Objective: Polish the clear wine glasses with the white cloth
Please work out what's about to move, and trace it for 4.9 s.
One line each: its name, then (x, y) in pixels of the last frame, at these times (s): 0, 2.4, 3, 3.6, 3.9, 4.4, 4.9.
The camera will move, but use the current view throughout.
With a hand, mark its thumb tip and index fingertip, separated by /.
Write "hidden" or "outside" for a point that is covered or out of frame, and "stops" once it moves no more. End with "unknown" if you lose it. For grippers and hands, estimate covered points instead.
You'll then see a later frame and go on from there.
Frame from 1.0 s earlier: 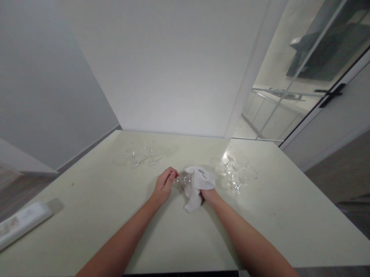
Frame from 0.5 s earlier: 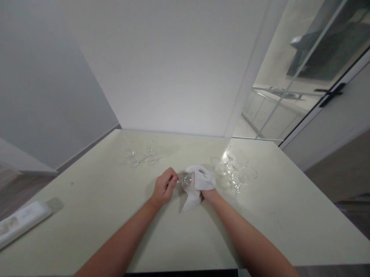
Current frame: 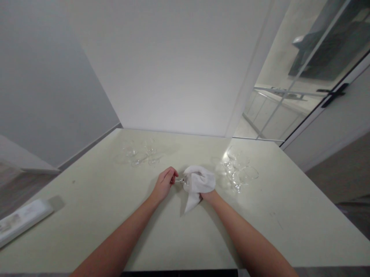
clear wine glass: (184, 181) (183, 176) (182, 177) (179, 173) (182, 174) (184, 177) (185, 179)
left hand: (175, 170)/(177, 178) (165, 167)/(169, 174) (167, 168)/(170, 175) (161, 166)/(166, 171) (165, 167)/(169, 173) (168, 169)/(171, 177) (169, 168)/(172, 178)

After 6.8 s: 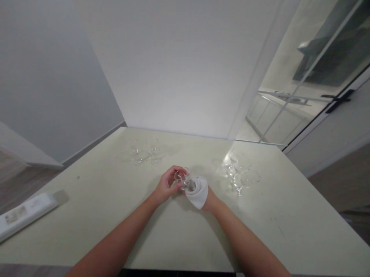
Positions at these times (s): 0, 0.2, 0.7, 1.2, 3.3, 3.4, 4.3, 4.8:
white cloth: (198, 193) (197, 194) (195, 196) (193, 210) (197, 191) (197, 191) (200, 189) (197, 183)
clear wine glass: (186, 182) (185, 183) (186, 185) (185, 189) (219, 159) stops
left hand: (183, 187)/(184, 174) (183, 189)/(186, 173) (183, 188)/(190, 173) (180, 198)/(191, 181) (225, 161)/(220, 147) (226, 161)/(222, 147) (216, 180)/(216, 163) (195, 185)/(195, 182)
right hand: (181, 193)/(179, 189) (181, 196)/(177, 192) (182, 202)/(177, 199) (187, 210)/(181, 205) (182, 193)/(179, 198) (182, 193)/(179, 198) (188, 185)/(184, 185) (192, 182)/(189, 179)

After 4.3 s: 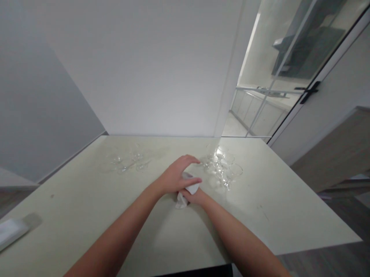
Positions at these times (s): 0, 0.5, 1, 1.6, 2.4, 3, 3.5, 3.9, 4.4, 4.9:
white cloth: (189, 189) (184, 184) (184, 179) (186, 179) (190, 175) (186, 183) (184, 185) (186, 186) (187, 180) (186, 181)
clear wine glass: (139, 158) (139, 158) (139, 158) (139, 158) (173, 172) (174, 178) (175, 180) (177, 180) (176, 175) (176, 177)
left hand: (201, 179)/(200, 162) (181, 186)/(182, 183) (168, 181)/(168, 165) (148, 162)/(135, 162) (172, 177)/(172, 173) (165, 172)/(165, 181) (165, 172)/(167, 180) (169, 180)/(170, 177) (167, 172)/(169, 177) (166, 169)/(171, 180)
right hand: (176, 187)/(172, 188) (179, 184)/(177, 181) (195, 170)/(183, 174) (196, 170)/(183, 174) (197, 170)/(188, 166) (180, 185)/(182, 171) (180, 184)/(182, 173) (188, 176)/(189, 172) (182, 183)/(185, 170) (182, 184)/(183, 172)

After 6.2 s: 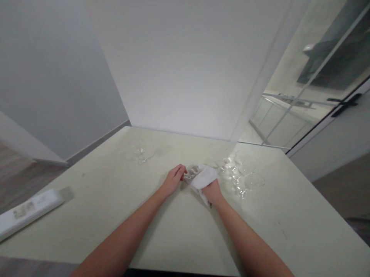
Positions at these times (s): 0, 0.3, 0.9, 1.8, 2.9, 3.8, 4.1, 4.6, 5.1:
clear wine glass: (192, 175) (192, 176) (192, 177) (189, 170) (190, 176) (189, 175) (200, 169) (200, 172) (198, 165)
left hand: (184, 167)/(186, 174) (187, 174)/(187, 176) (187, 173)/(187, 176) (176, 163)/(178, 171) (179, 166)/(179, 175) (178, 166)/(178, 174) (189, 167)/(187, 175) (199, 180)/(199, 188) (198, 181)/(199, 183)
right hand: (196, 183)/(198, 171) (201, 177)/(202, 172) (201, 177)/(202, 173) (212, 172)/(205, 168) (202, 178)/(200, 177) (199, 179)/(198, 177) (203, 176)/(208, 169) (208, 174)/(200, 174) (204, 177)/(195, 175)

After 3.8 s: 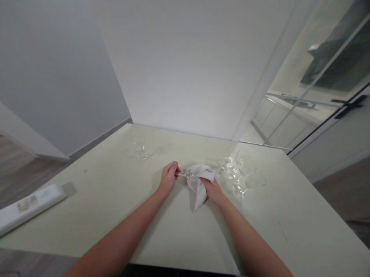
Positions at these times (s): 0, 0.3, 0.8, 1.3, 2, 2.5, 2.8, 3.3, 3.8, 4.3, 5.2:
white cloth: (200, 183) (208, 174) (208, 175) (203, 174) (196, 183) (194, 184) (208, 191) (205, 178) (201, 185) (195, 188) (194, 188)
clear wine glass: (190, 174) (201, 167) (201, 171) (199, 164) (184, 170) (185, 171) (191, 174) (188, 169) (188, 170) (186, 157) (231, 167)
left hand: (179, 164)/(179, 172) (190, 166)/(188, 173) (200, 178)/(200, 186) (199, 180)/(200, 182) (190, 169)/(187, 168) (191, 170)/(190, 164) (189, 175)/(194, 167) (191, 172)/(185, 159) (194, 178)/(184, 158) (195, 161)/(182, 143) (237, 173)/(231, 161)
right hand: (200, 178)/(198, 175) (204, 174)/(209, 168) (209, 172)/(201, 173) (205, 176)/(196, 174) (191, 190)/(190, 182) (189, 194)/(188, 189) (206, 179)/(199, 192) (209, 169)/(210, 167) (201, 174)/(199, 170) (191, 182)/(189, 175) (192, 189)/(186, 186)

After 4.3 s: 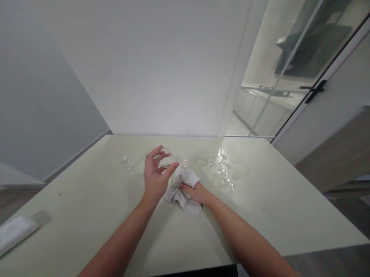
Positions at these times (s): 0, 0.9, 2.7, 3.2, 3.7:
white cloth: (184, 190) (185, 189) (190, 183) (190, 184) (194, 184)
clear wine glass: (168, 161) (217, 163) hidden hidden hidden
clear wine glass: (124, 161) (124, 161) (124, 161) (124, 163) (185, 180)
left hand: (178, 164)/(162, 148) (224, 168)/(217, 158) (146, 166)/(124, 161) (134, 160)/(115, 161) (178, 183)/(181, 171)
right hand: (180, 185)/(177, 178) (183, 191)/(177, 190) (194, 181)/(193, 173) (194, 179)/(194, 175) (193, 178)/(192, 173)

